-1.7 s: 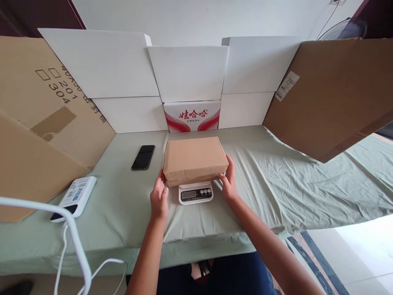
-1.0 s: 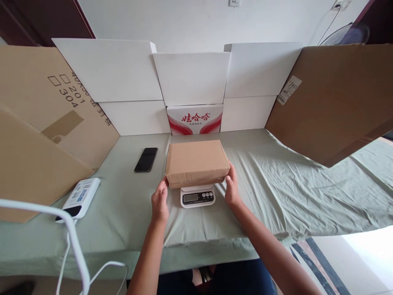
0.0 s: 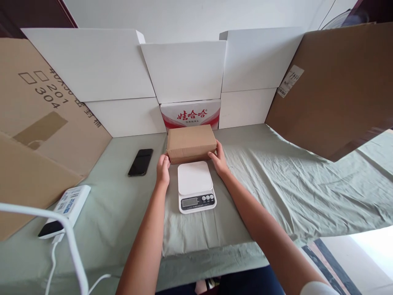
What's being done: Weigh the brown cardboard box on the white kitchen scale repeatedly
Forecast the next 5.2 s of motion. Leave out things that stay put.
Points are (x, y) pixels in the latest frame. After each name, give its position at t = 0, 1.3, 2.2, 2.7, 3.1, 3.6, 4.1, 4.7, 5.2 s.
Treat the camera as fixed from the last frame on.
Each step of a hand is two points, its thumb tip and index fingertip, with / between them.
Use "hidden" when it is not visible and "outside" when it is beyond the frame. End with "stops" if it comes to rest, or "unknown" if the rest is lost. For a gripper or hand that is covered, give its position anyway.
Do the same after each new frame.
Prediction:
small brown cardboard box: (191, 143) (191, 144) (193, 140) (196, 157) (197, 165) stops
left hand: (166, 155)/(170, 153) (163, 155)/(169, 152) (168, 159)/(170, 152) (166, 186)/(167, 170) (166, 196)/(166, 182) (154, 197)/(149, 180) (155, 197)/(152, 179) (162, 196)/(162, 181) (160, 197)/(162, 181)
right hand: (209, 152)/(212, 139) (211, 153)/(212, 140) (213, 154)/(217, 140) (223, 179)/(226, 159) (225, 183)/(226, 165) (237, 176)/(240, 160) (233, 176)/(232, 162) (229, 178)/(226, 162) (230, 177)/(230, 159)

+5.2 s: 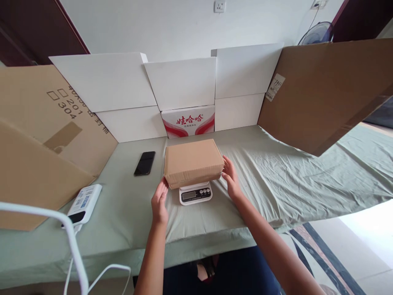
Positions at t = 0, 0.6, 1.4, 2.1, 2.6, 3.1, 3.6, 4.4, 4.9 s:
small brown cardboard box: (193, 162) (190, 139) (190, 146) (190, 146) (190, 146) (190, 145) (191, 141) (193, 154) (193, 157)
left hand: (163, 190)/(164, 177) (164, 161)/(166, 157) (159, 157)/(163, 154) (157, 157)/(163, 153) (162, 156)/(168, 154) (164, 156)/(170, 154) (164, 158)/(168, 154) (160, 179)/(166, 168) (159, 183)/(166, 171)
right hand: (222, 171)/(222, 157) (210, 153)/(214, 139) (213, 149)/(219, 139) (212, 150)/(215, 140) (209, 152)/(210, 141) (207, 154)/(208, 142) (207, 153)/(210, 140) (214, 168)/(217, 153) (215, 169)/(217, 154)

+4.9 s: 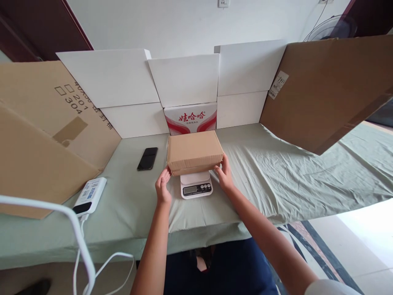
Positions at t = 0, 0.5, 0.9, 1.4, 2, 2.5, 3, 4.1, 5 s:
small brown cardboard box: (195, 152) (196, 153) (195, 156) (195, 158) (195, 158) (195, 158) (195, 158) (191, 133) (190, 142)
left hand: (162, 176)/(168, 166) (162, 177)/(169, 167) (161, 182)/(168, 171) (160, 183)/(168, 174) (160, 183)/(167, 173) (156, 182)/(163, 171) (157, 182)/(164, 172) (162, 152)/(168, 148) (155, 152)/(162, 148)
right hand: (216, 165)/(219, 150) (216, 164)/(218, 151) (217, 167)/(219, 154) (217, 169)/(220, 156) (218, 169)/(221, 155) (222, 166)/(227, 154) (221, 166)/(223, 154) (209, 147)/(213, 135) (216, 144)/(222, 137)

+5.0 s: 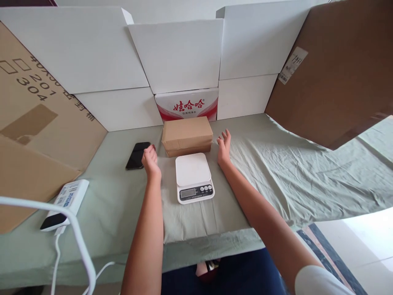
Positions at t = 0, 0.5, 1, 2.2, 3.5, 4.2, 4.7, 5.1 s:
small brown cardboard box: (187, 136) (187, 136) (187, 136) (189, 136) (193, 156) stops
left hand: (146, 149)/(154, 144) (155, 148)/(163, 144) (154, 147)/(164, 144) (156, 158)/(161, 151) (155, 188)/(161, 175) stops
right hand: (217, 139)/(224, 130) (210, 142)/(208, 132) (209, 142)/(209, 131) (213, 151)/(215, 134) (224, 174)/(224, 155) stops

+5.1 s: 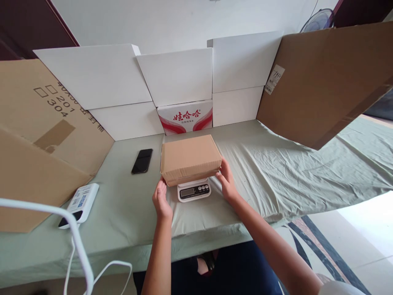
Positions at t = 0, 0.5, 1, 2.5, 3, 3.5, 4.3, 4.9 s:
small brown cardboard box: (191, 159) (191, 159) (186, 134) (185, 142) (185, 139) (189, 155) (189, 160) (189, 160)
left hand: (158, 187)/(163, 176) (159, 187)/(163, 176) (159, 150)/(165, 147) (158, 151)/(165, 150) (158, 152)/(163, 147) (155, 185)/(160, 172) (156, 189)/(162, 176) (157, 188)/(162, 176)
right hand: (218, 172)/(217, 156) (217, 172)/(216, 156) (207, 144)/(209, 132) (204, 147)/(204, 138) (205, 147)/(206, 135) (218, 172)/(216, 154) (217, 174)/(215, 158) (217, 174)/(216, 158)

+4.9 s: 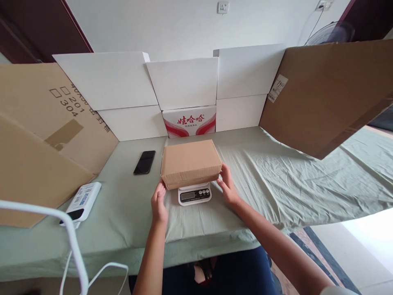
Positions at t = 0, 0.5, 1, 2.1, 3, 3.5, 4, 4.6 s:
small brown cardboard box: (191, 163) (191, 163) (191, 163) (188, 142) (189, 147) (189, 146) (187, 144) (191, 162)
left hand: (159, 190)/(164, 178) (159, 190)/(163, 178) (159, 190)/(164, 179) (161, 154)/(168, 153) (156, 155)/(166, 152) (160, 154)/(167, 152) (149, 167)/(160, 157) (153, 191)/(162, 179)
right hand: (218, 178)/(218, 163) (219, 178)/(218, 162) (218, 178)/(218, 162) (207, 152)/(209, 142) (210, 152)/(210, 143) (208, 154)/(208, 143) (212, 159)/(213, 145) (219, 175)/(219, 160)

